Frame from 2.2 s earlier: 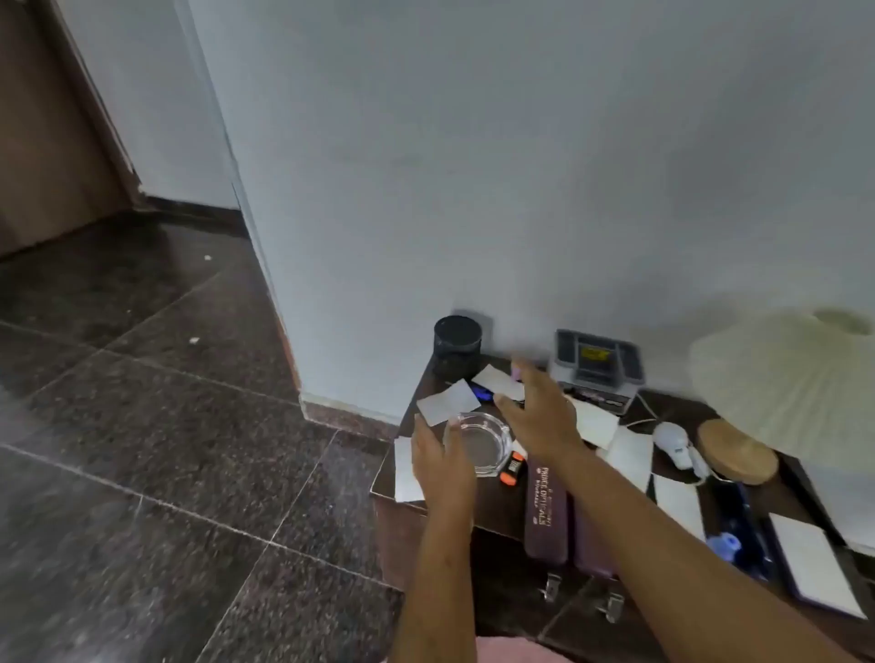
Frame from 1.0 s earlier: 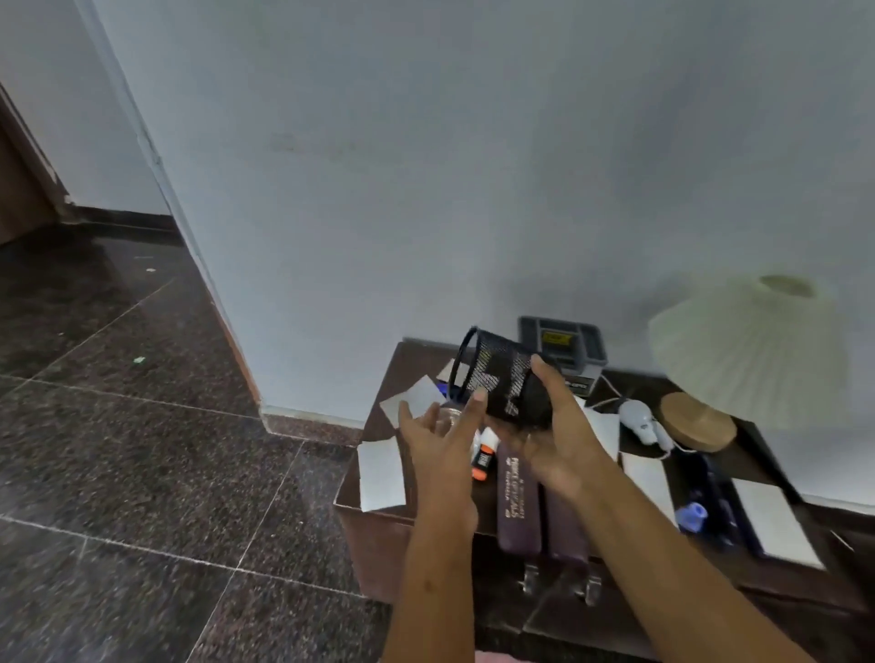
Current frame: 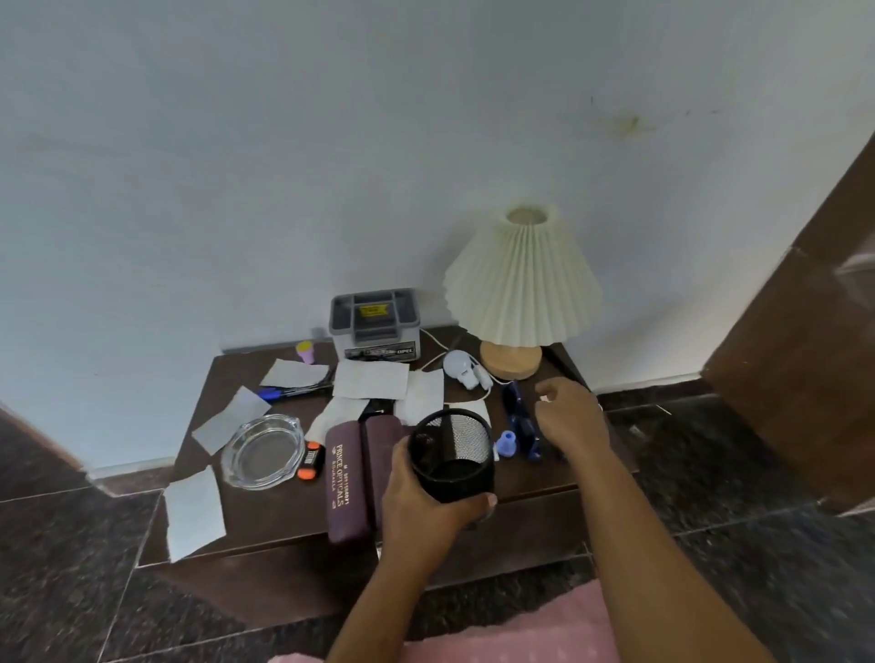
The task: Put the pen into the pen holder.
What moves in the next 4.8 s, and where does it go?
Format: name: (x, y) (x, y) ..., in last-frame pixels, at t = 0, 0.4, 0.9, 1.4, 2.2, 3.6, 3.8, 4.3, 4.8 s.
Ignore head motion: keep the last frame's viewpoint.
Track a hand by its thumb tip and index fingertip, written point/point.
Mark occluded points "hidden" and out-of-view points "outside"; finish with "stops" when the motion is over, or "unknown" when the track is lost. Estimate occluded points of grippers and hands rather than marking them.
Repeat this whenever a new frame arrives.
black mesh pen holder: (453, 455) (469, 449) (481, 450) (474, 455) (377, 429) (390, 427) (397, 430) (375, 423) (324, 415)
dark blue pen: hidden hidden hidden hidden (420, 413) (428, 424) (429, 418) (348, 414) (298, 424)
black pen: (558, 364) (558, 364) (577, 352) (610, 346) (429, 455) (456, 347) (457, 348) (396, 421) (348, 419)
left hand: (494, 501)/(432, 430) (508, 497)/(448, 426) (519, 496)/(455, 427) (512, 504)/(450, 427) (415, 476)/(358, 409) (424, 475)/(372, 407) (429, 476)/(380, 406) (412, 465)/(361, 407) (370, 447)/(304, 407)
right hand: (543, 402)/(536, 385) (543, 384)/(551, 378) (592, 372)/(586, 359) (597, 395)/(580, 370) (446, 414)/(416, 388) (422, 382)/(421, 380) (415, 380)/(413, 378) (396, 386)/(379, 387) (438, 350)/(432, 339)

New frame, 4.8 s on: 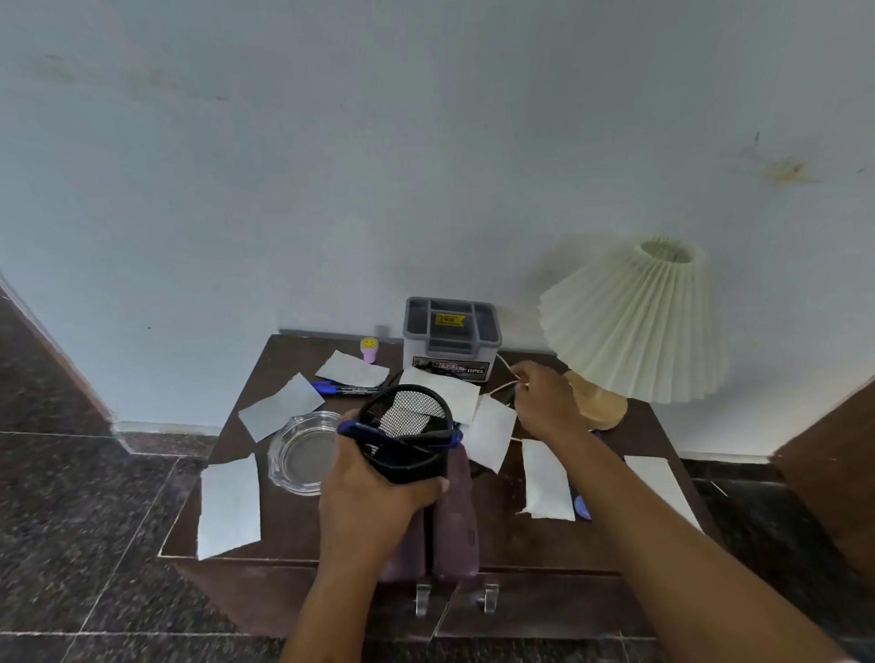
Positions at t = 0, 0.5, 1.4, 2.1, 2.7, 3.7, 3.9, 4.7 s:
black mesh pen holder: (405, 432) (370, 416) (281, 497) (306, 474) (298, 490) (298, 490) (298, 490) (286, 469)
dark blue pen: (369, 435) (336, 426) (241, 495) (278, 467) hidden hidden hidden hidden
black pen: (421, 439) (392, 421) (289, 506) (323, 475) hidden hidden hidden (269, 448)
orange and black highlighter: hidden hidden (362, 477) (351, 423) (341, 367) (295, 469) hidden hidden
gray pen: hidden hidden hidden hidden (374, 434) (320, 366) (323, 401) (311, 470)
left hand: (447, 480)/(376, 416) (418, 456)/(343, 395) (317, 567)/(268, 480) (345, 524)/(291, 458) (290, 379)/(272, 352) (272, 470)/(291, 436) (290, 463)/(298, 448) (339, 486)/(263, 383)
right hand: (521, 379)/(512, 365) (520, 375)/(528, 362) (369, 486)/(361, 474) (371, 452)/(353, 442) (340, 341)/(319, 336) (322, 358)/(301, 351) (324, 401)/(307, 391) (361, 386)/(343, 377)

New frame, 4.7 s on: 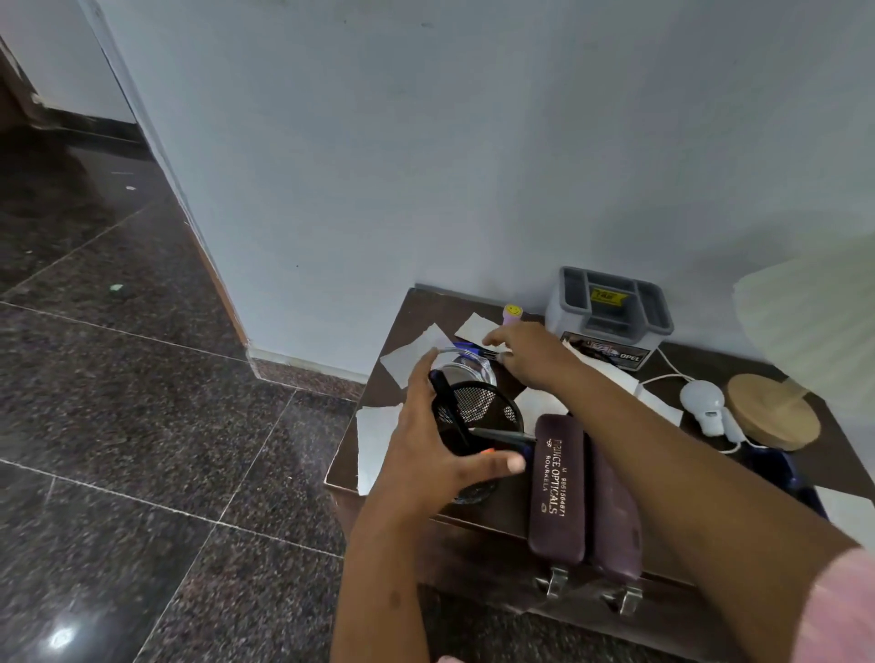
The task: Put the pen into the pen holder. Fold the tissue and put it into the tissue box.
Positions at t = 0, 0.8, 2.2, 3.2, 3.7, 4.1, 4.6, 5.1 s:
black mesh pen holder: (479, 432) (488, 433) (502, 434) (477, 387) (454, 291) (448, 282) stops
black pen: (448, 405) (457, 407) (471, 403) hidden hidden hidden hidden hidden
orange and black highlighter: hidden (496, 456) (507, 458) (476, 406) (435, 289) (441, 275) stops
gray pen: (499, 437) (513, 438) (525, 436) hidden hidden hidden hidden hidden
pen with bright blue cap: (479, 350) (530, 338) (549, 416) (516, 365) (483, 279) (475, 261) stops
left hand: (532, 460)/(448, 338) (514, 483)/(478, 391) (536, 483)/(483, 384) (516, 412)/(505, 359) (440, 373)/(418, 302) (438, 378)/(417, 311) (443, 385)/(430, 323) (446, 387)/(425, 330)
right hand: (504, 354)/(483, 341) (516, 355)/(519, 319) (572, 464)/(540, 377) (482, 470)/(496, 341) (429, 321)/(471, 265) (429, 298)/(471, 255) (444, 326)/(464, 283) (466, 344)/(471, 306)

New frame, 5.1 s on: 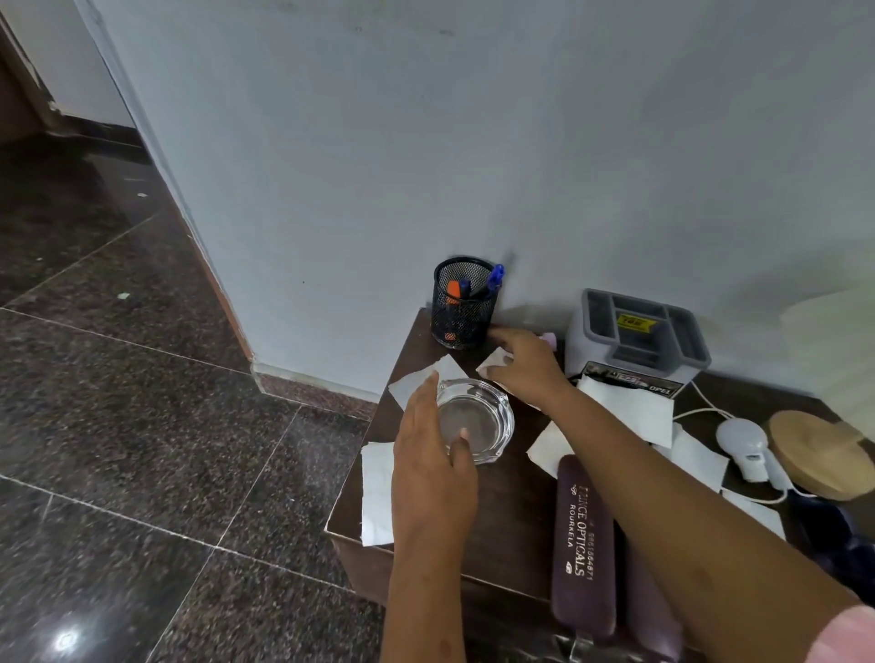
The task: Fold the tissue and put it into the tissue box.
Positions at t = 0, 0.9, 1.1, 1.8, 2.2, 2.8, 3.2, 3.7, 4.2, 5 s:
white tissue: (494, 362) (494, 391) (445, 397) (315, 452) (438, 482) (668, 533) (663, 490) (684, 516) (691, 513) (688, 527)
white tissue: (377, 492) (377, 492) (377, 492) (380, 477) (543, 486) (810, 522) (737, 498) (737, 535) (745, 533) (740, 549)
left hand: (460, 427)/(438, 363) (486, 398)/(472, 384) (458, 424)/(416, 401) (329, 491)/(286, 444) (436, 527)/(455, 450) (736, 543)/(736, 531) (731, 502)/(779, 533) (714, 518)/(723, 484) (756, 518)/(722, 453) (713, 533)/(711, 503)
right hand: (480, 372)/(486, 330) (518, 357)/(479, 392) (471, 408)/(454, 407) (411, 503)/(392, 481) (548, 519)/(540, 506) (856, 520)/(821, 497) (737, 535)/(720, 466) (768, 506)/(723, 512) (763, 508)/(743, 453) (782, 535)/(745, 486)

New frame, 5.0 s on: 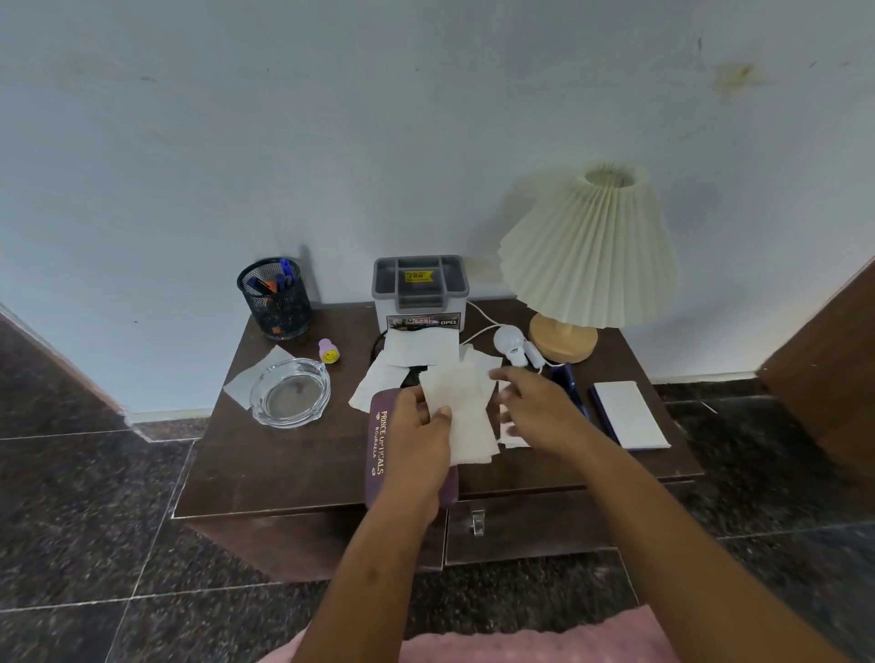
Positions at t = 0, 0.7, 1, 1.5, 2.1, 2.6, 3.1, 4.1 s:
white tissue: (459, 413) (444, 415) (444, 421) (453, 413) (453, 407) (451, 404) (444, 405) (420, 406)
white tissue: (459, 410) (443, 414) (443, 422) (452, 414) (452, 407) (452, 406) (445, 407) (419, 406)
white tissue: (511, 429) (479, 377) (458, 388) (458, 397) (452, 403) (452, 402) (445, 403) (419, 403)
white tissue: (483, 366) (483, 366) (483, 366) (483, 366) (483, 366) (483, 366) (483, 366) (465, 380)
left hand: (443, 407)/(440, 387) (426, 404)/(434, 395) (421, 402)/(442, 392) (429, 402)/(444, 390) (438, 397)/(454, 382) (428, 394)/(446, 384) (428, 393)/(431, 384) (411, 389)/(407, 382)
right hand: (503, 394)/(487, 370) (503, 382)/(500, 374) (466, 394)/(457, 371) (461, 377)/(457, 366) (462, 369)/(468, 349) (466, 378)/(455, 384) (526, 365)/(519, 359) (474, 401)/(472, 390)

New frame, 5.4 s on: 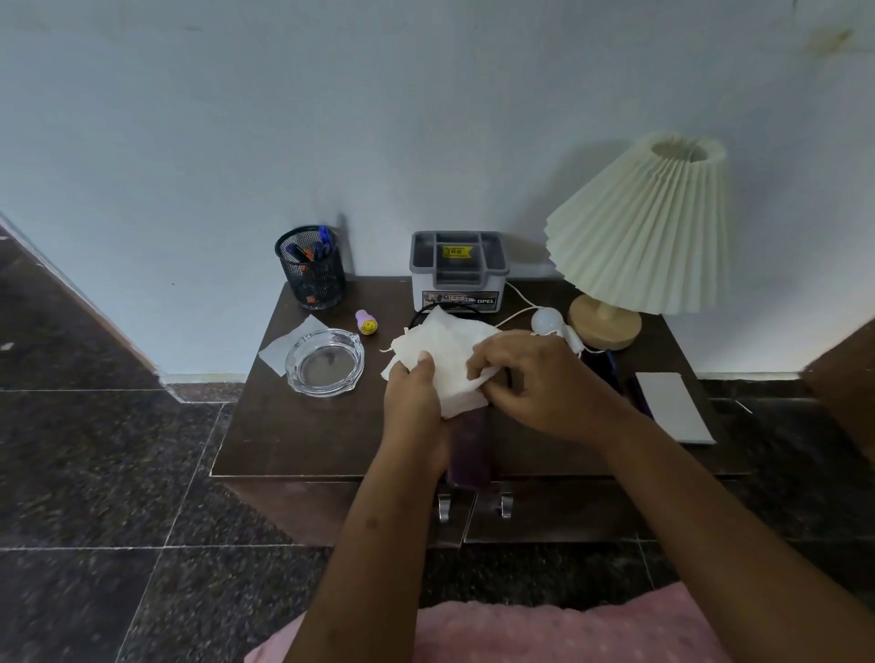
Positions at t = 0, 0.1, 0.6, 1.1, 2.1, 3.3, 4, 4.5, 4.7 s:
white tissue: (444, 376) (444, 376) (456, 379) (457, 372) (461, 366) (480, 389) (310, 359) (228, 395) (245, 392)
white tissue: (444, 376) (444, 376) (456, 379) (457, 372) (461, 366) (480, 389) (310, 359) (228, 395) (245, 392)
white tissue: (444, 376) (444, 376) (456, 379) (457, 372) (461, 366) (480, 389) (310, 359) (228, 395) (245, 392)
white tissue: (448, 355) (447, 355) (452, 357) (456, 360) (458, 357) (473, 380) (300, 358) (209, 395) (219, 395)
left hand: (429, 353)/(438, 347) (429, 359)/(434, 346) (409, 334)/(450, 344) (423, 334)/(427, 345) (446, 336)/(445, 335) (468, 347)/(475, 352) (309, 358)/(284, 355) (230, 400)/(206, 402) (247, 401)/(217, 395)
right hand: (483, 379)/(467, 374) (486, 370)/(471, 362) (487, 360)/(457, 352) (480, 352)/(447, 348) (474, 328)/(461, 318) (473, 327)/(456, 310) (356, 349)/(344, 335) (301, 403)/(303, 380) (305, 395)/(307, 382)

